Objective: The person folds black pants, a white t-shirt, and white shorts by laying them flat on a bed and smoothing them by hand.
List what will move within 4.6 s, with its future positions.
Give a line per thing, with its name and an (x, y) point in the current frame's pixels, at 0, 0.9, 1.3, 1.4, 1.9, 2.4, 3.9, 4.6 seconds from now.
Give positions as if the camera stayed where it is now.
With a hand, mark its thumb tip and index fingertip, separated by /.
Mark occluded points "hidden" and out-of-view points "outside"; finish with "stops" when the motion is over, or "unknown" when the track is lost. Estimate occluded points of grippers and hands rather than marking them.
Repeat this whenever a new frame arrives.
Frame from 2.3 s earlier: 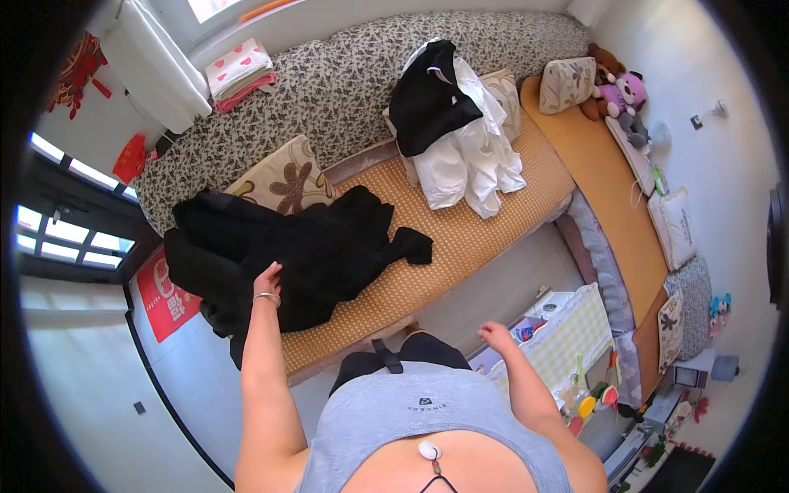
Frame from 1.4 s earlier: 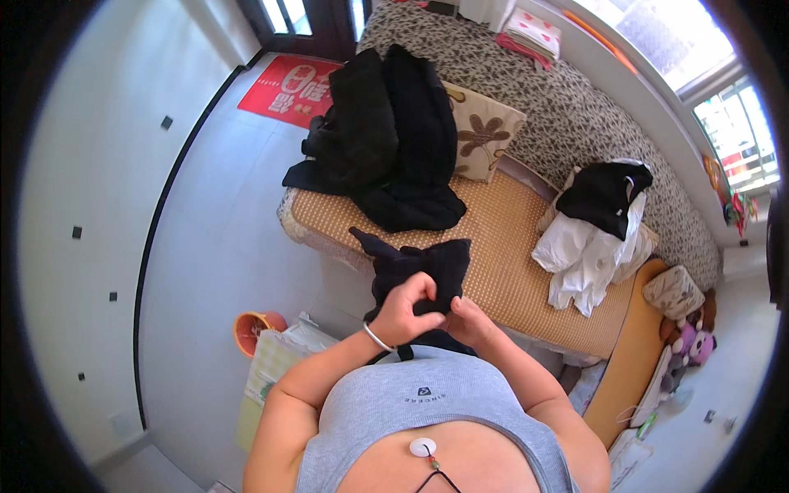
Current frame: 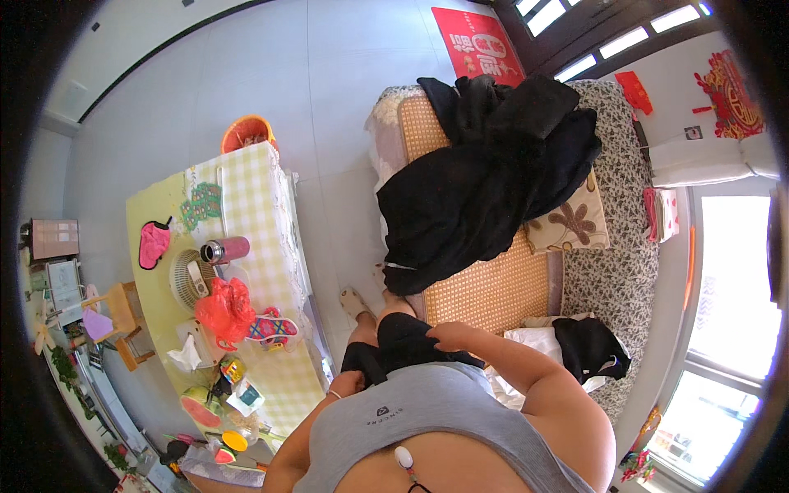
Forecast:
black knit sweater: (450, 212) (450, 212) (450, 212) (450, 212) (450, 212) (450, 212) (382, 272) (354, 277)
left hand: (362, 384)/(361, 381) (394, 351)/(380, 332) (405, 351)/(398, 331) (408, 352)/(399, 333) (417, 350)/(403, 336) (407, 347)/(399, 335) (355, 400)/(341, 397) (288, 438)/(276, 437)
right hand: (437, 346)/(432, 332) (468, 282)/(471, 278) (465, 287)/(473, 281) (464, 289)/(474, 283) (456, 283)/(464, 280) (483, 220)/(479, 216) (514, 165)/(511, 153) (499, 144)/(489, 130)

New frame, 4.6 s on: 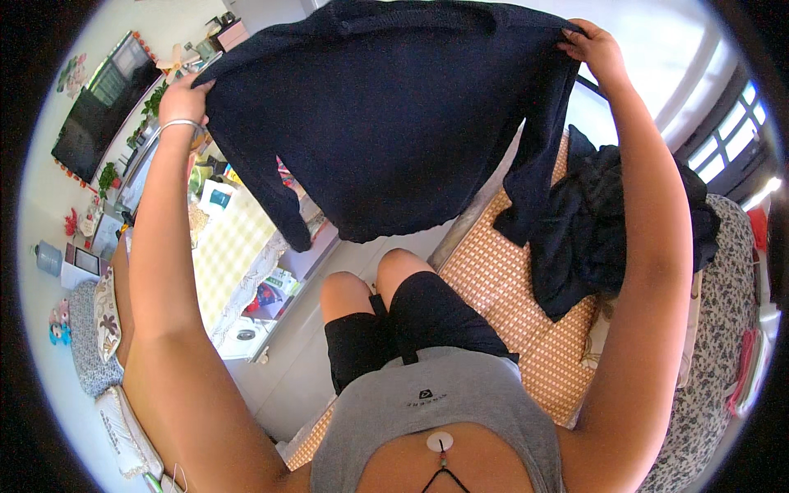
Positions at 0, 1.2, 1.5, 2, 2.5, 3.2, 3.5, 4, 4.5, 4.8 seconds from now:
black knit sweater: (388, 117) (418, 312) (417, 316) (408, 319) (398, 313) (410, 319) (408, 315) (389, 240) (409, 357) (388, 308)
left hand: (208, 83)/(206, 86) (325, 371)/(335, 381) (319, 372)/(331, 374) (252, 388)/(256, 379) (321, 365)/(316, 360) (330, 400)/(329, 359) (322, 390)/(334, 358) (243, 277)/(244, 253) (208, 442)/(260, 424) (247, 321)/(263, 303)
right hand: (565, 32)/(560, 26) (533, 234)/(540, 238) (568, 219)/(565, 216) (466, 333)/(466, 327) (447, 348)/(446, 340) (521, 311)/(504, 293) (512, 320)/(492, 301) (521, 190)/(504, 190) (581, 298)/(556, 305) (498, 219)/(483, 225)

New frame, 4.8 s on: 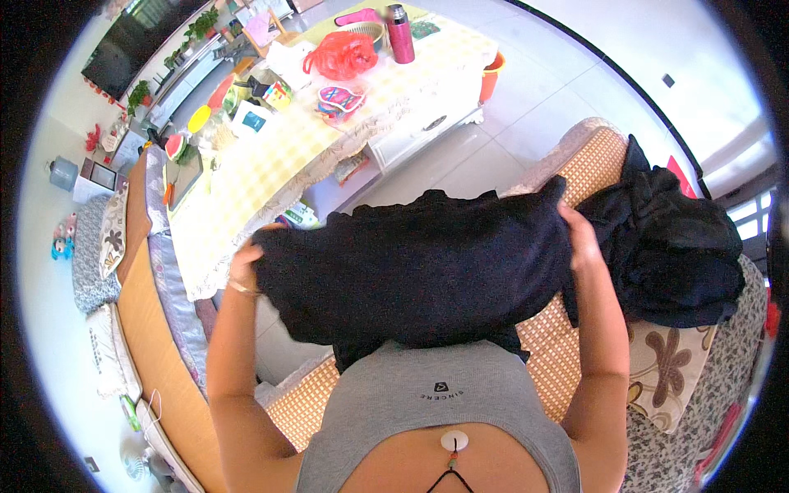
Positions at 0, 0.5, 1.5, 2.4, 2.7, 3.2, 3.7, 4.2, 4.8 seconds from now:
black knit sweater: (417, 269) (422, 263) (486, 217) (547, 238) (549, 209) stops
navy blue sweater: (684, 283) (684, 283) (684, 283) (684, 283) (700, 282) (737, 250) (558, 123) (413, 196) (346, 46)
left hand: (261, 252)/(283, 235) (311, 263)/(319, 261) (526, 277)/(512, 222) (474, 293)/(474, 261) (401, 275)/(402, 269) (357, 257)/(359, 252) (331, 173)/(401, 158) (278, 189)/(284, 151) (125, 77)/(113, 68)
right hand: (557, 207)/(539, 209) (518, 252)/(526, 242) (547, 252)/(525, 245) (586, 265)/(594, 253) (694, 297)/(712, 310) unknown

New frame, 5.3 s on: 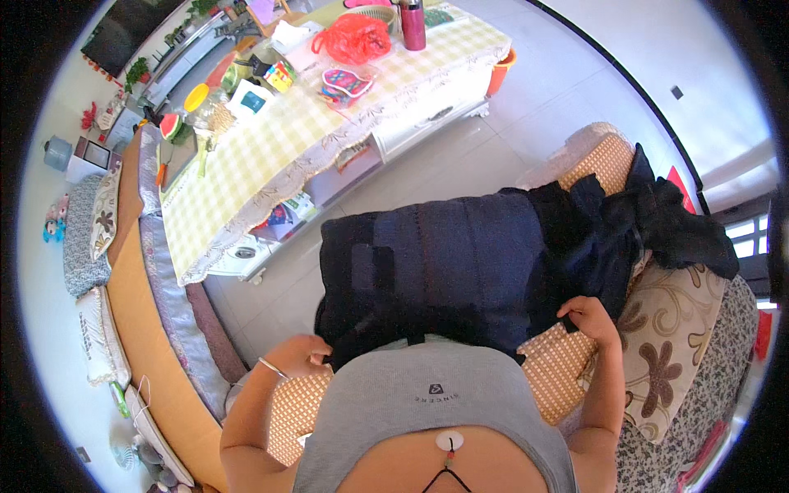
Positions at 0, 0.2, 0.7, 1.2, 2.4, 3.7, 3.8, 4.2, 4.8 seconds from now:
navy blue sweater: (438, 271) (435, 270) (439, 268) (442, 268) (417, 273) (427, 269) (428, 266) (424, 279) (424, 272)
left hand: (320, 361)/(326, 352) (318, 347)/(321, 349) (347, 302)/(337, 290) (429, 372)/(456, 350) (330, 328)/(325, 331) (362, 337)/(361, 331) (358, 336)/(356, 331) (311, 345)/(321, 315) (311, 309)/(317, 299)
right hand: (578, 311)/(570, 310) (588, 291)/(585, 291) (560, 304)/(562, 315) (620, 261)/(598, 253) (444, 318)/(424, 304) (408, 361)/(382, 352) (419, 339)/(396, 326) (517, 299)/(502, 277) (533, 285)/(515, 266)

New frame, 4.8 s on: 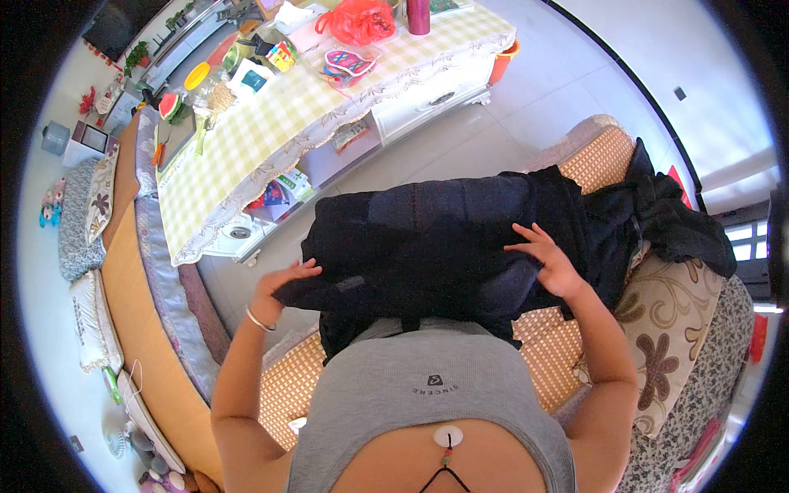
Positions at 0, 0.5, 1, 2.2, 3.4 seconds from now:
navy blue sweater: (422, 253) (422, 303) (416, 237) (482, 215) (569, 238)
left hand: (305, 287)/(312, 277) (193, 375)/(242, 371) (312, 240)/(323, 239) (505, 270)/(501, 245) (428, 258)/(431, 253)
right hand: (532, 268)/(515, 248) (595, 329)/(569, 315) (514, 202)/(512, 201) (529, 223)/(509, 226) (579, 269)/(587, 257)

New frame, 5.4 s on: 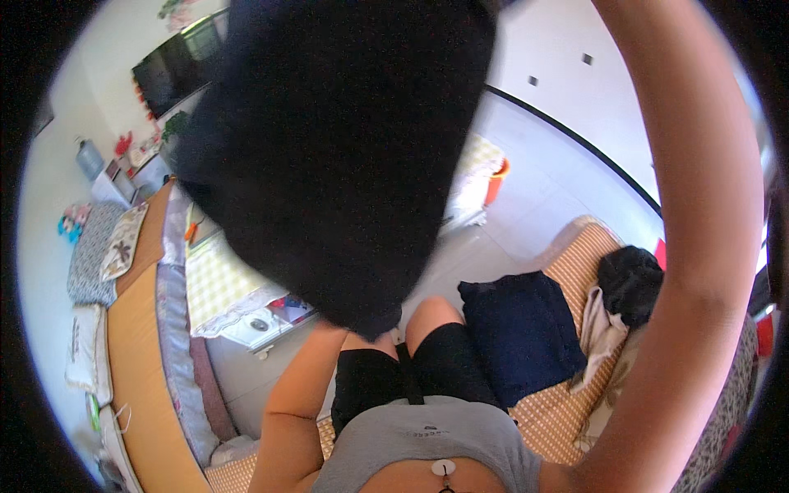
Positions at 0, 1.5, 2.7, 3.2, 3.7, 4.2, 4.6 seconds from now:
black pants: (345, 148) (308, 125) (386, 231) (379, 159) (396, 171) (381, 158) (405, 149)
left hand: (387, 284)/(359, 240) (191, 51)/(202, 34) (268, 204)/(268, 184) (232, 102)/(235, 89) (289, 82)/(287, 84) outside/(385, 1) (335, 108)/(343, 115)

